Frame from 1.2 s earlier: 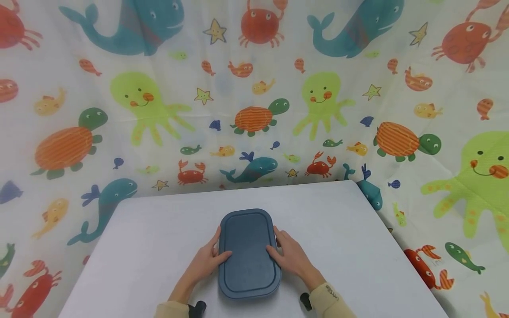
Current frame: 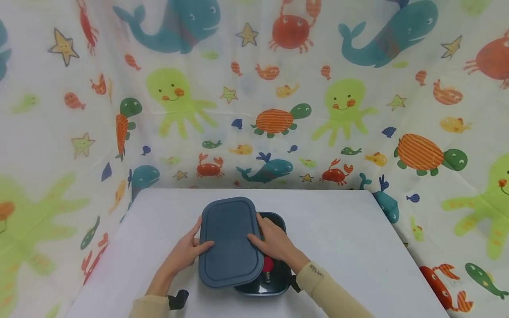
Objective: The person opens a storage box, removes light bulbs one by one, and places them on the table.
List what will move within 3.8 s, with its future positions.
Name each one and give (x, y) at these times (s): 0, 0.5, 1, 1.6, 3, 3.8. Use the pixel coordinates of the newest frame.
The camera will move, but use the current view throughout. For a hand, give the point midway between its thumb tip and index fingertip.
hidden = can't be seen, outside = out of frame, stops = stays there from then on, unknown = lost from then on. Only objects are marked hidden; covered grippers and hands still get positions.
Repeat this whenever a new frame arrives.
blue-gray box lid: (231, 242) (210, 237) (181, 240) (179, 257) (181, 270) (182, 267)
left hand: (202, 231) (181, 228) (154, 232) (154, 248) (156, 258) (192, 228)
right hand: (248, 225) (226, 220) (200, 224) (198, 251) (203, 268) (215, 228)

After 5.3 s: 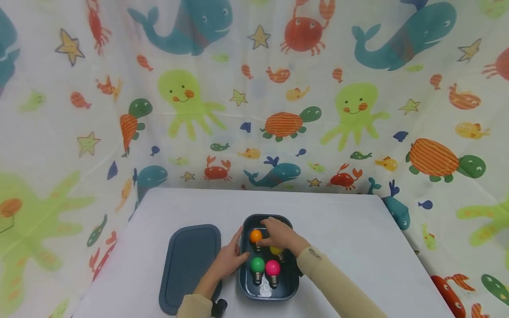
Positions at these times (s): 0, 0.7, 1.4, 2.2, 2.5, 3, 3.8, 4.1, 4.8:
orange light bulb: (256, 238) (255, 238) (255, 239) (259, 241) (260, 242) (269, 226) (312, 235) (310, 243) (309, 242)
right hand: (254, 236) (252, 244) (254, 245) (258, 243) (259, 242) (264, 229) (308, 237) (305, 245) (305, 243)

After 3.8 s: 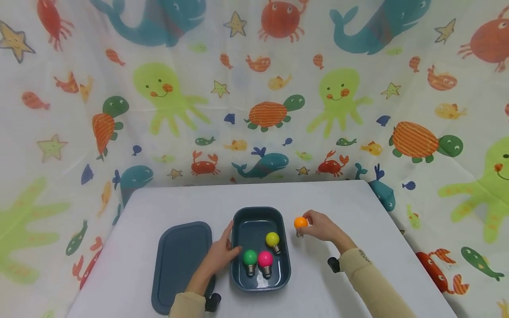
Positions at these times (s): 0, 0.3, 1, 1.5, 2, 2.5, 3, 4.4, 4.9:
green light bulb: (250, 261) (250, 261) (250, 261) (250, 261) (250, 261) (250, 261) (250, 261) (241, 261) (255, 233)
right hand: (296, 227) (294, 235) (294, 233) (295, 230) (282, 219) (262, 232) (249, 250) (238, 262) (253, 234)

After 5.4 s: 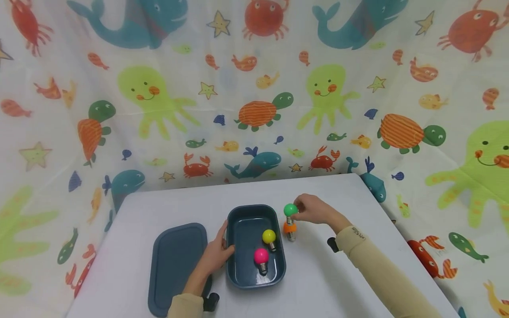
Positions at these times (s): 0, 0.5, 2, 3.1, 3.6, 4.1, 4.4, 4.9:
green light bulb: (290, 212) (307, 226) (316, 230) stops
pink light bulb: (261, 259) (261, 259) (261, 259) (260, 260) (261, 260) (260, 252) (264, 238) (300, 206)
right hand: (289, 214) (306, 227) (294, 214) (256, 257) (256, 262) (255, 251) (260, 238) (298, 208)

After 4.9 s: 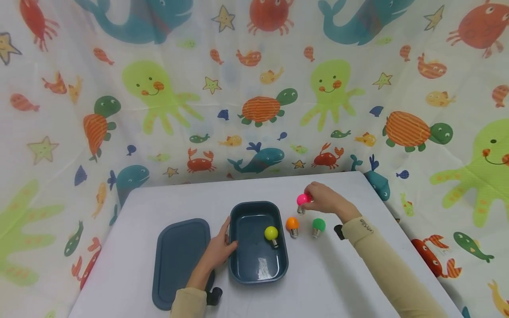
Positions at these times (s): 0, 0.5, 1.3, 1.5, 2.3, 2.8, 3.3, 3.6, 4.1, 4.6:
pink light bulb: (302, 202) (335, 222) (333, 226) stops
yellow light bulb: (271, 235) (271, 235) (271, 235) (271, 235) (271, 235) (271, 235) (271, 235) (270, 235) (270, 236) (267, 222)
right hand: (300, 204) (332, 224) (331, 227) (330, 228) (323, 215) (281, 209) (260, 225) (262, 233) (264, 237) (261, 223)

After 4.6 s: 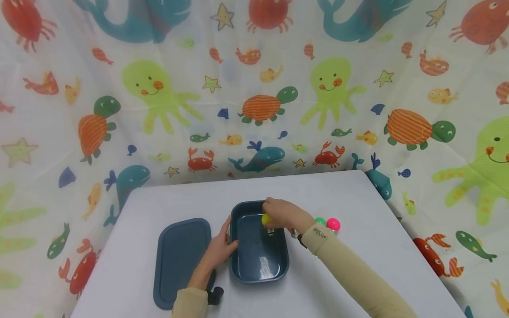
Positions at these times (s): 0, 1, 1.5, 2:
yellow light bulb: (267, 222) (322, 204) (349, 222) (346, 227)
right hand: (261, 222) (317, 204) (343, 222) (339, 228)

